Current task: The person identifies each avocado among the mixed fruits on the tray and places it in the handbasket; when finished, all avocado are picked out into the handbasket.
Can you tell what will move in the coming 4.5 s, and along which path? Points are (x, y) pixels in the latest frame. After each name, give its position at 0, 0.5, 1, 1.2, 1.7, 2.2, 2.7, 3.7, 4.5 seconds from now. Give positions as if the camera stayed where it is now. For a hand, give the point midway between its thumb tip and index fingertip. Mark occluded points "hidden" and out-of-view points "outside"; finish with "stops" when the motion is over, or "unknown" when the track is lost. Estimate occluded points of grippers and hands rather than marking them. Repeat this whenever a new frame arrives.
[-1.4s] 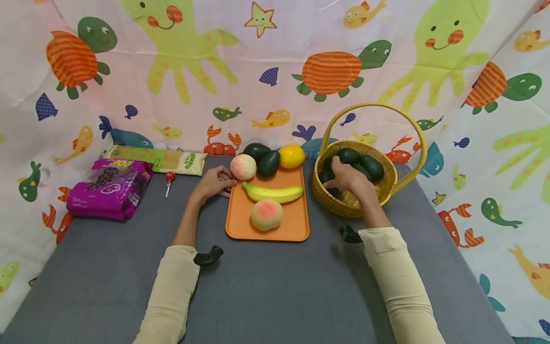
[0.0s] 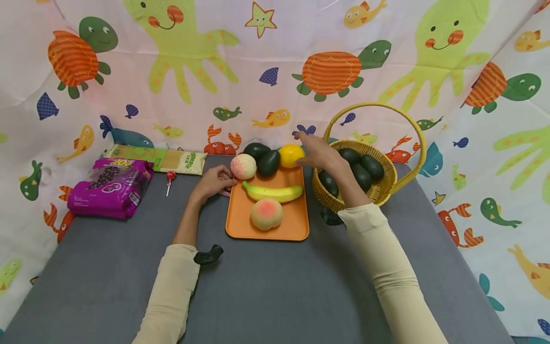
dark green avocado: (268, 163) (268, 163) (267, 169) (264, 175) (269, 170) (275, 164) (300, 153) hidden (373, 194)
right hand: (295, 151) (274, 161) (270, 170) (265, 176) (268, 175) (273, 166) (296, 155) (372, 173) (367, 183)

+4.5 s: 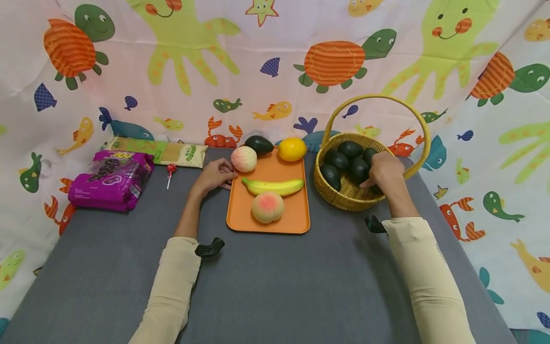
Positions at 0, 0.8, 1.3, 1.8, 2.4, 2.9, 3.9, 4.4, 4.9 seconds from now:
dark green avocado: (259, 145) (259, 145) (259, 145) (259, 145) (259, 145) (258, 146) (264, 132) (269, 128) (278, 126)
right hand: (369, 177) (364, 176) (340, 174) (286, 145) (263, 149) (260, 147) (266, 130) (270, 123) (274, 123)

